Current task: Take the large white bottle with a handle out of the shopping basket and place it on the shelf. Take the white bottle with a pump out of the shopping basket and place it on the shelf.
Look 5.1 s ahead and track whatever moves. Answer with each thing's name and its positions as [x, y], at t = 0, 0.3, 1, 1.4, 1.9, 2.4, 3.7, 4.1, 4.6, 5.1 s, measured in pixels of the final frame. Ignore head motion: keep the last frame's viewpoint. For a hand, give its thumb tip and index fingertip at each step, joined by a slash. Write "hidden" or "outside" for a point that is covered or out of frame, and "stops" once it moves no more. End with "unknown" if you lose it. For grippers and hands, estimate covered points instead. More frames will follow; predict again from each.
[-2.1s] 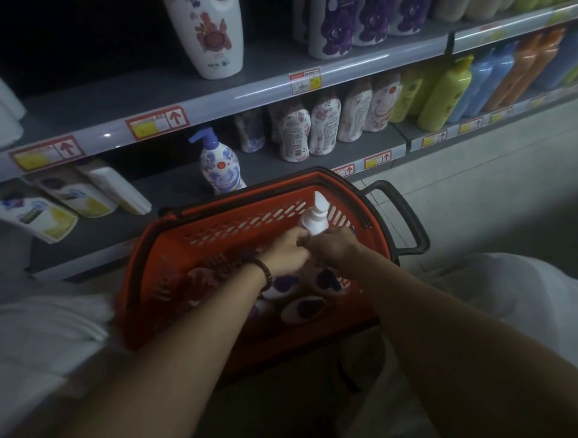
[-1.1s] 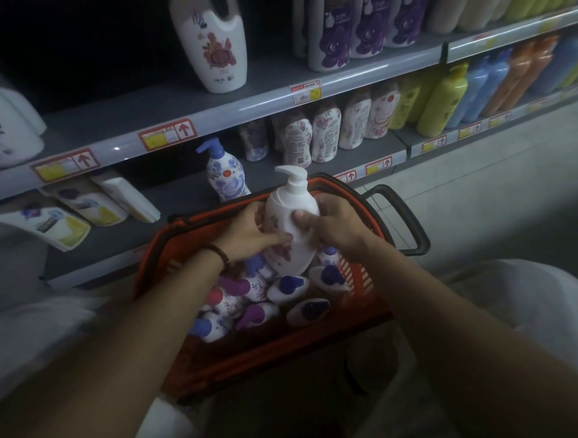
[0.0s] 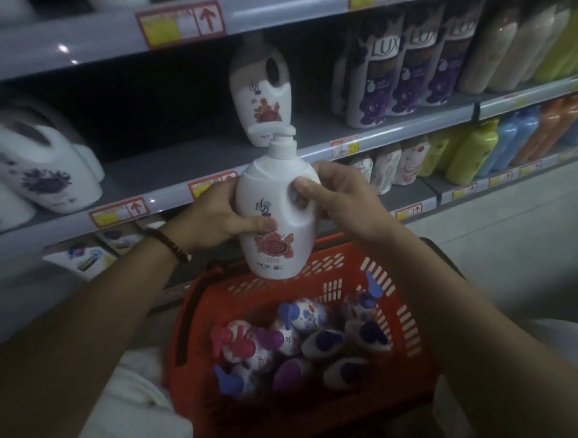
large white handled bottle with red flower label: [276, 212] [257, 178] [220, 127] [209, 113] [207, 114] stops
left hand: [273, 225]/[274, 190] [259, 186]/[250, 158] [218, 115]/[214, 113] [212, 106]/[202, 103] [211, 122]/[202, 112] [206, 119]/[199, 109] [202, 143]/[182, 129] [198, 149]/[179, 135] [232, 202]/[220, 189] [268, 276]/[260, 258]
right hand: [299, 181]/[300, 195] [275, 138]/[276, 148] [232, 158]/[246, 120] [216, 165]/[232, 129] [205, 178]/[225, 133] [208, 184]/[224, 133] [215, 180]/[221, 144] [241, 171]/[241, 141] [305, 221]/[303, 201] [331, 276]/[328, 259]

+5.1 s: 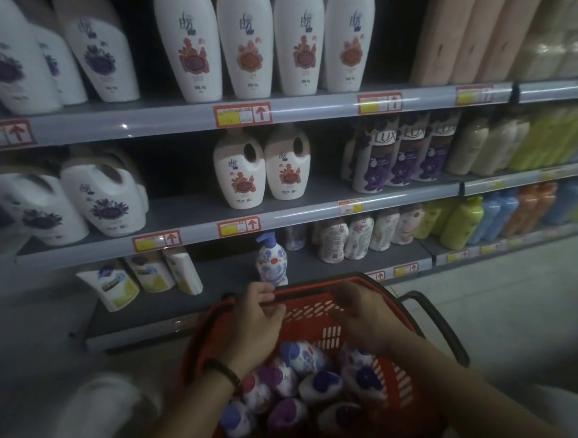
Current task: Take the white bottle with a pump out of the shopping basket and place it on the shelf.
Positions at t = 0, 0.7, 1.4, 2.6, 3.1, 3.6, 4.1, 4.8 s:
white and yellow Safeguard bottle with blue pump: [363, 383] [363, 383] [356, 380] [360, 371] [364, 355] [350, 341] [316, 328] [242, 340]
left hand: [279, 305]/[274, 288] [321, 363]/[321, 349] [337, 398]/[344, 388] [341, 382]/[334, 352] [358, 385]/[337, 335] [364, 366]/[348, 329] [329, 352]/[310, 303] [234, 364]/[215, 315]
right hand: [332, 311]/[330, 296] [377, 358]/[373, 337] [355, 384]/[356, 357] [366, 359]/[363, 343] [373, 329]/[374, 318] [366, 301]/[359, 291] [327, 289]/[323, 273] [220, 374]/[215, 318]

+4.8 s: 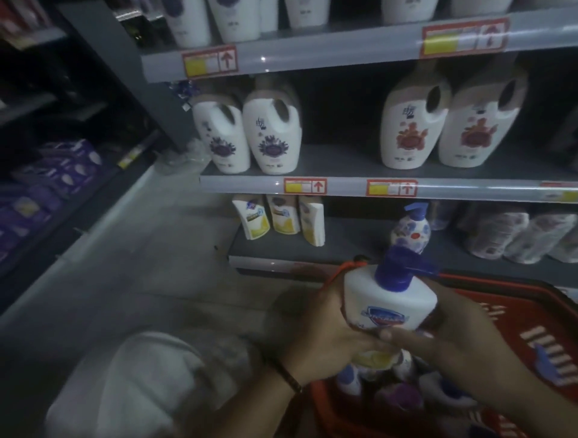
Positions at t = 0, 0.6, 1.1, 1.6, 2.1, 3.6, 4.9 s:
white and yellow Safeguard bottle with blue pump: [387, 312] [288, 220] [260, 221] [270, 221] [272, 224] [270, 222] [279, 226]
left hand: [384, 335]/[367, 277] [287, 242]/[292, 203] [261, 236]/[261, 213] [270, 232]/[268, 215] [274, 231]/[273, 215] [255, 215]/[247, 202] [256, 223]/[250, 210]
right hand: [383, 343]/[383, 283] [282, 244]/[290, 204] [257, 234]/[264, 210] [265, 232]/[273, 211] [268, 229]/[279, 207] [269, 226]/[276, 213] [278, 231]/[283, 211]

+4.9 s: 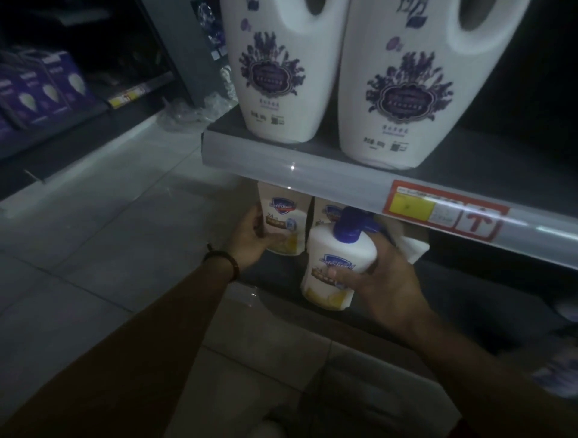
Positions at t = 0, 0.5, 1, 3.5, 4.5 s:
white and yellow Safeguard bottle with blue pump: [336, 266] [328, 262] [329, 263] [263, 235] [263, 235]
white and yellow Safeguard refill pouch: [408, 245] [408, 245] [408, 245] [389, 253] [392, 252]
left hand: [285, 237]/[277, 212] [281, 239]/[277, 213] [280, 253]/[270, 236] [374, 283]/[363, 254] [398, 274]/[368, 242]
right hand: [332, 275]/[346, 236] [322, 271]/[335, 234] [326, 285]/[340, 252] [383, 298]/[399, 281] [392, 274]/[395, 252]

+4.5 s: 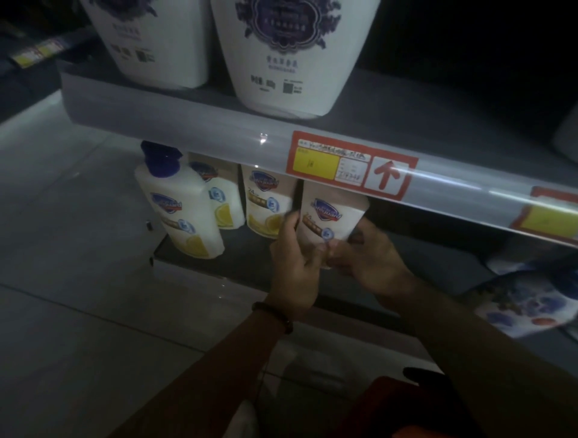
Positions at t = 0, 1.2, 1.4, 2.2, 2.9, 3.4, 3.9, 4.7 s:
left hand: [330, 242]/[303, 210] [338, 259]/[301, 209] [319, 270]/[298, 225] [330, 349]/[329, 282] unknown
right hand: [326, 243]/[332, 219] [319, 237]/[326, 217] [337, 250]/[335, 245] outside/[556, 378] unknown

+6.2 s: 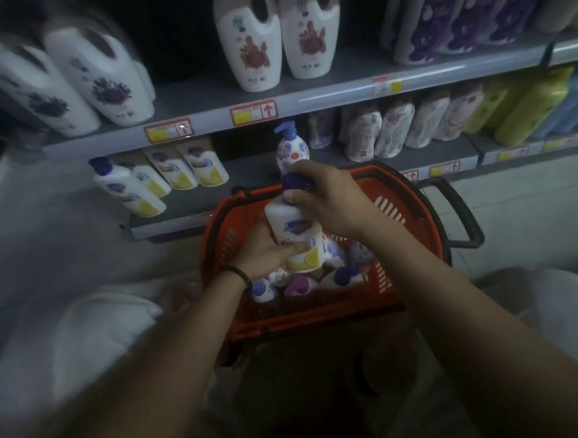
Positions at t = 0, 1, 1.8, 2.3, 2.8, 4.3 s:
white and yellow Safeguard bottle with blue pump: [295, 231] [179, 176] [148, 170] [158, 178] stops
left hand: [310, 244]/[302, 221] [194, 191]/[184, 161] [162, 183]/[154, 161] [171, 190]/[163, 172] [177, 190]/[165, 172] [170, 189]/[170, 189]
right hand: [289, 194]/[288, 180] [178, 192]/[183, 152] [148, 181]/[149, 152] [159, 190]/[162, 168] [164, 190]/[168, 170] [159, 185]/[167, 168]

